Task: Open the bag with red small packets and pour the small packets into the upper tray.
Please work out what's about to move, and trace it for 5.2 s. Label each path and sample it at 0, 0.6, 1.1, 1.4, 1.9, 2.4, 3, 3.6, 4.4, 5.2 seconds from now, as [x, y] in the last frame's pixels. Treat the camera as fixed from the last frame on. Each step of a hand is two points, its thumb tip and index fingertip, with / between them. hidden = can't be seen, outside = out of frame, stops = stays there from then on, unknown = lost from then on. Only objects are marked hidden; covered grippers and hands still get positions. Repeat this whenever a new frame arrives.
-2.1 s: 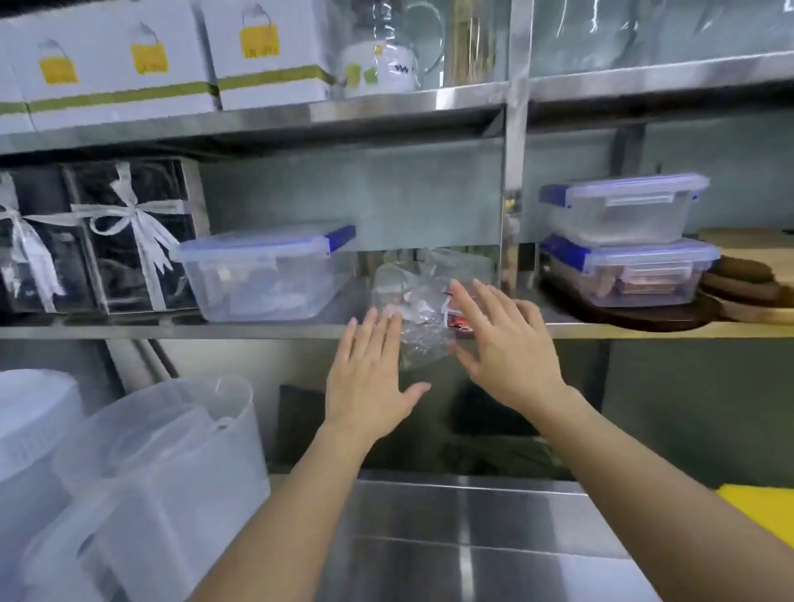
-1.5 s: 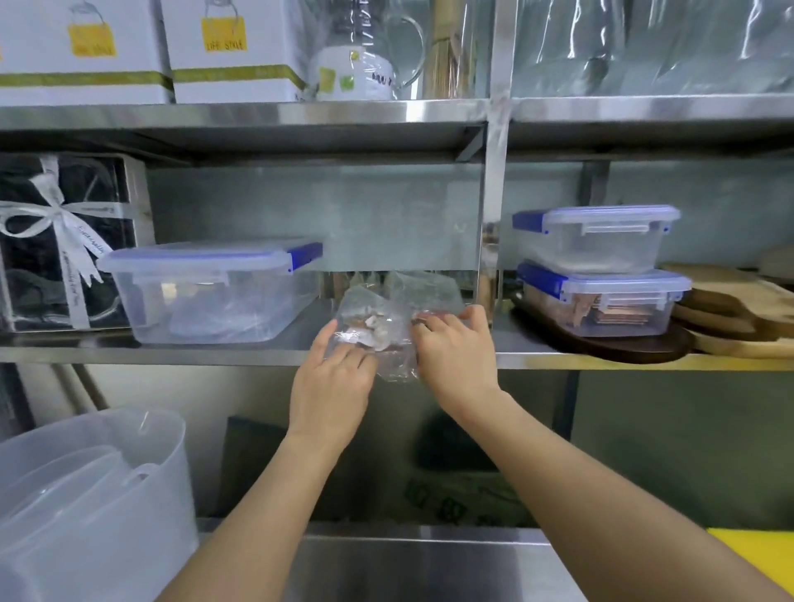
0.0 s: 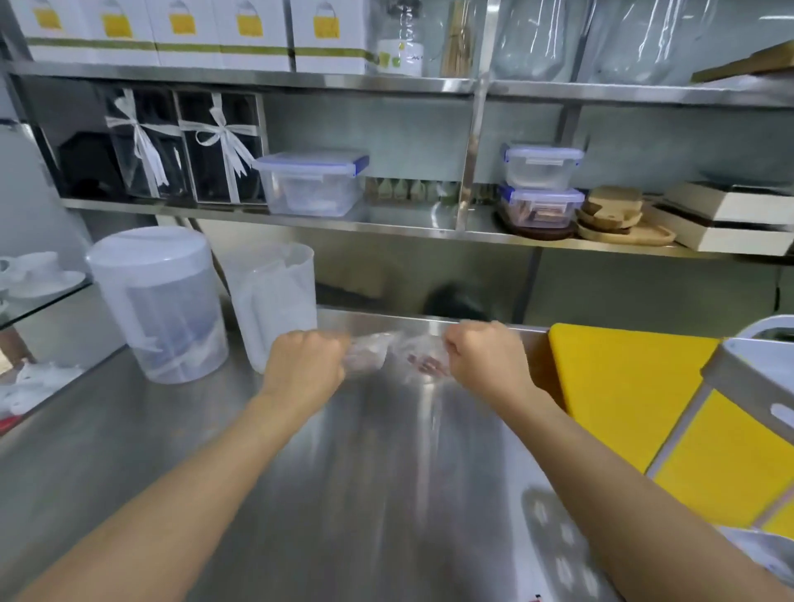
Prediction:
clear plastic bag for red packets: [424, 357] [425, 491] [426, 487] [429, 474] [455, 503] [448, 519] [470, 505] [455, 434] [453, 401] [430, 409]
clear plastic bag for brown packets: [366, 353] [345, 489] stops
bunch of red packets: [426, 364] [427, 473] [425, 476] [426, 467] [448, 495] [452, 500] [462, 488] [460, 485] [471, 508] [437, 529]
bunch of brown and white packets: [363, 355] [349, 465] stops
left hand: [327, 370]/[335, 363] [339, 581]/[342, 567] [401, 572]/[397, 523] [409, 572]/[407, 522] [444, 521]/[415, 511] [378, 532]/[380, 521] [445, 563]/[441, 469] [449, 339]/[456, 343] [442, 237]/[448, 244] [477, 307]/[479, 322]
right hand: [457, 348]/[456, 351] [429, 596]/[419, 575] [399, 572]/[419, 514] [438, 515]/[425, 532] [485, 541]/[460, 540] [504, 533]/[516, 491] [467, 591]/[452, 570] [500, 356]/[491, 359] [516, 397]/[515, 407] [543, 462]/[542, 467]

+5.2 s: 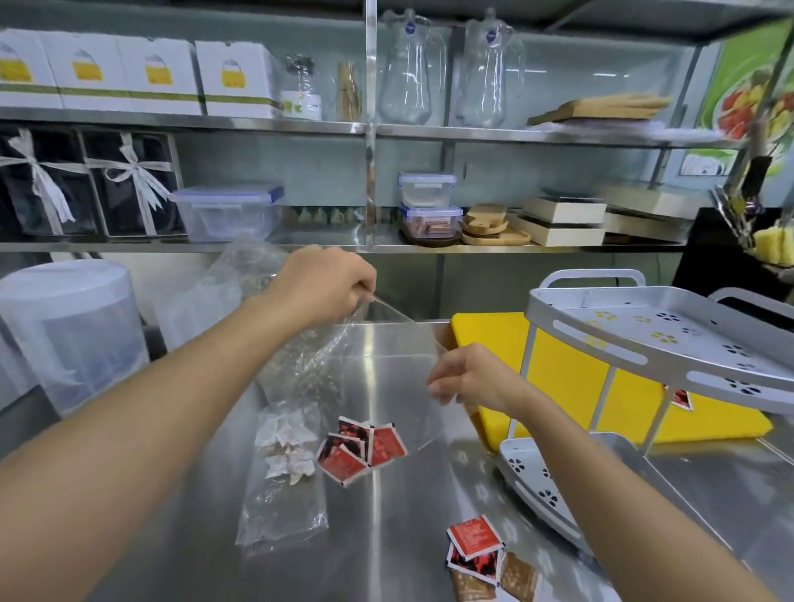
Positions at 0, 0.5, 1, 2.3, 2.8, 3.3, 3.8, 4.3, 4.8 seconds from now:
clear plastic bag for red packets: [347, 366] [386, 288] [524, 153] [698, 229] [695, 230] [680, 235] [674, 234] [697, 227] [681, 264]
bunch of red packets: [360, 449] [460, 349] [622, 234] [760, 289] [766, 285] [745, 281] [770, 276] outside outside
left hand: [367, 279]/[371, 291] [400, 170]/[393, 176] [532, 5]/[519, 20] outside outside [741, 93]/[762, 97] [657, 124]/[676, 126] [643, 129]/[653, 139] [657, 260]/[652, 236]
right hand: [431, 388]/[428, 389] [511, 244]/[510, 251] [701, 53]/[680, 60] outside [781, 284]/[780, 268] [773, 288]/outside outside outside outside

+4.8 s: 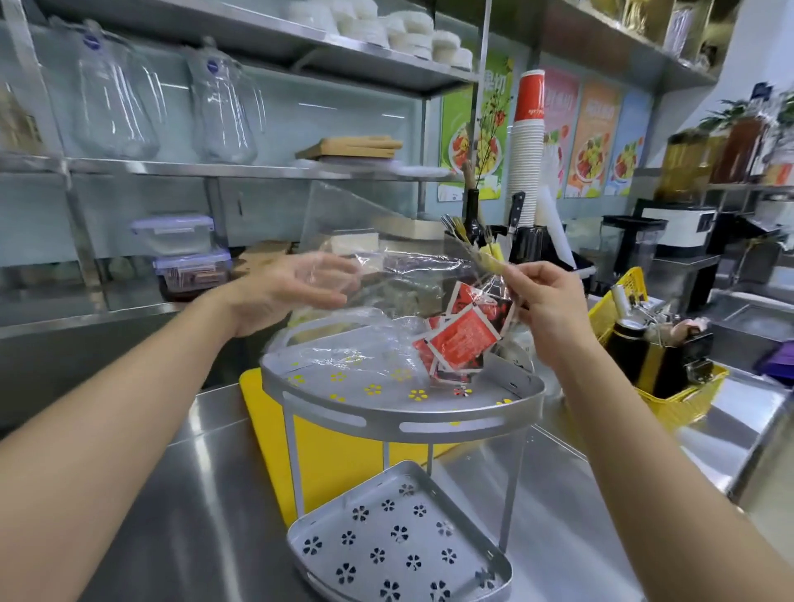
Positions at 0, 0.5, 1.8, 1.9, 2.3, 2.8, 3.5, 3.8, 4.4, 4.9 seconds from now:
clear plastic bag for red packets: [391, 304] [394, 310] [368, 250] [368, 249] [367, 289] [378, 296] [392, 178] [369, 167] [35, 296] outside
bunch of red packets: [462, 335] [475, 336] [446, 257] [443, 262] [425, 349] [426, 358] [405, 367] stops
left hand: [351, 312]/[357, 282] [337, 307]/[333, 313] [296, 173]/[306, 187] [292, 176]/[304, 189] [313, 253]/[323, 260] [322, 323]/[320, 323] [307, 178]/[313, 194] [278, 159]/[280, 170] outside outside
right hand: [501, 267]/[506, 278] [524, 263]/[527, 271] [515, 150]/[516, 146] [509, 149]/[513, 144] [497, 229]/[499, 227] [478, 330]/[478, 332] [516, 167]/[518, 174] [494, 181]/[499, 172] [272, 239]/[265, 224] [178, 569]/[184, 513]

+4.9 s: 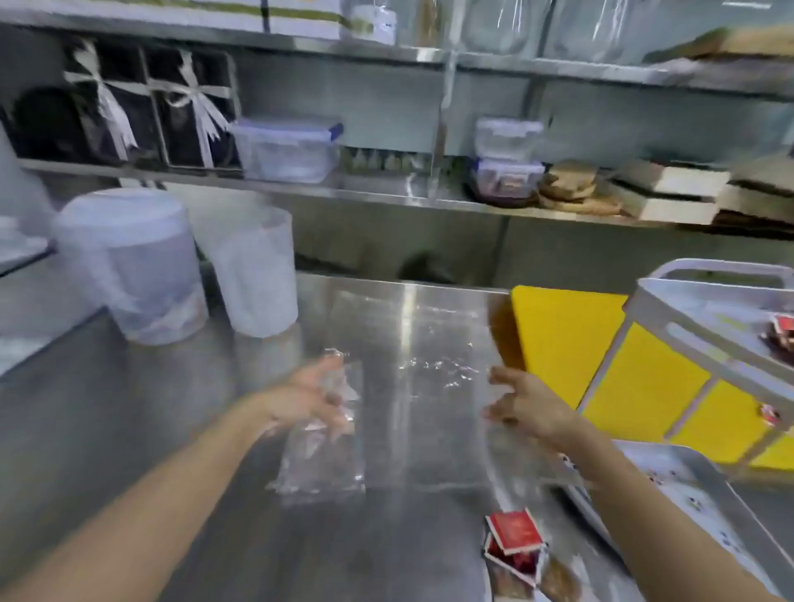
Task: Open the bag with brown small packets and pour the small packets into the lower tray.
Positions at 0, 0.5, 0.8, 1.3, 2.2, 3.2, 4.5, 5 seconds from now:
clear plastic bag for red packets: [416, 391] [401, 498] [460, 488] stops
clear plastic bag for brown packets: [323, 434] [323, 434] [323, 434] [307, 417] [312, 393] [348, 349] [323, 305] [478, 334]
bunch of brown and white packets: [335, 403] [335, 403] [335, 403] [318, 399] [322, 388] [357, 360] [344, 384] [537, 428]
left hand: [337, 427]/[345, 363] [361, 504]/[358, 445] [308, 408]/[306, 398] [291, 436]/[286, 445] [308, 366]/[308, 371] [295, 387]/[319, 372] [306, 187]/[336, 197] [436, 233]/[446, 230]
right hand: [489, 419]/[490, 381] [481, 496]/[486, 466] [434, 422]/[438, 403] [319, 446]/[327, 409] [346, 391]/[334, 384] [356, 365]/[377, 338] [423, 317]/[421, 322] [505, 331]/[516, 336]

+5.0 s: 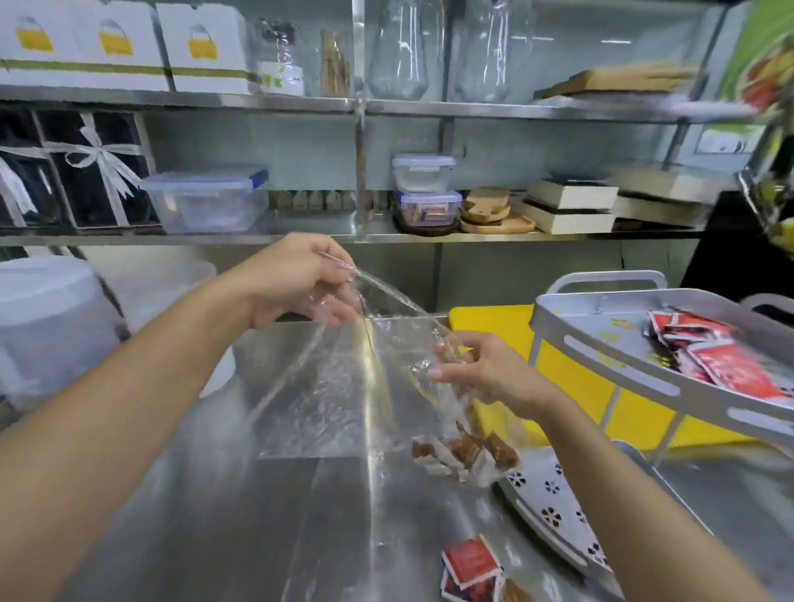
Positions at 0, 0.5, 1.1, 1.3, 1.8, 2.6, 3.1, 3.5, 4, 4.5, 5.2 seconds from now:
clear plastic bag for brown packets: [378, 379] [616, 496] [724, 519] [714, 516] [729, 521] [688, 488] [670, 521] [670, 523] [648, 586] [643, 581] [715, 546]
bunch of brown and white packets: [465, 456] [617, 567] [598, 540] [579, 517] [578, 518] [566, 429] [538, 471] [553, 483] [575, 555] [573, 547] [595, 513]
left hand: [343, 278]/[350, 275] [604, 382]/[593, 347] [610, 564]/[612, 495] [582, 518]/[590, 499] [582, 518]/[586, 496] [569, 398]/[574, 402] [550, 416]/[555, 427] [574, 420]/[570, 429] [553, 562]/[556, 565] [552, 557]/[558, 556] [579, 441]/[581, 398]
right hand: [424, 364]/[435, 367] [615, 430]/[631, 453] [712, 519]/[729, 531] [717, 509]/[687, 520] [629, 587]/[616, 542] [666, 436]/[660, 435] [666, 465]/[656, 467] [679, 481]/[668, 478] [711, 538]/[716, 568] outside outside/[756, 522]

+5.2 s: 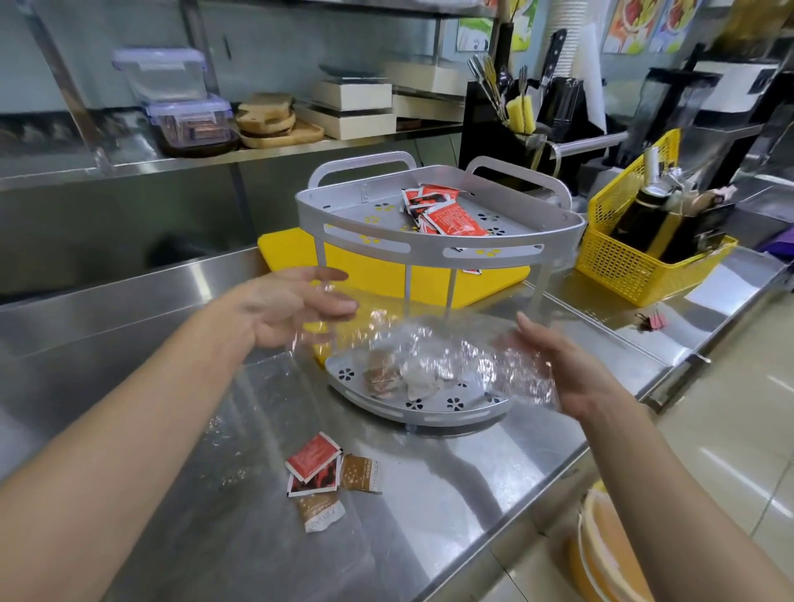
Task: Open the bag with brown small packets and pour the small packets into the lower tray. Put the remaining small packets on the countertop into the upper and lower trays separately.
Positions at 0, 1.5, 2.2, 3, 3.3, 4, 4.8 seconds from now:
clear plastic bag for brown packets: [428, 354] [179, 498] [209, 531] [154, 532] stops
small stack of red packets: [314, 465] [314, 465] [314, 465] [306, 465] [309, 469] [315, 485] [320, 402]
left hand: [350, 316]/[358, 281] [109, 514]/[73, 508] [130, 550]/[92, 548] [272, 487]/[246, 443] [268, 498]/[247, 455] [268, 498]/[249, 456] [340, 461]/[328, 427]
right hand: [511, 319]/[488, 333] [302, 417]/[306, 416] [302, 443]/[300, 438] [309, 455]/[301, 427] [308, 466]/[314, 430] [315, 479]/[320, 451] [314, 403]/[322, 400]

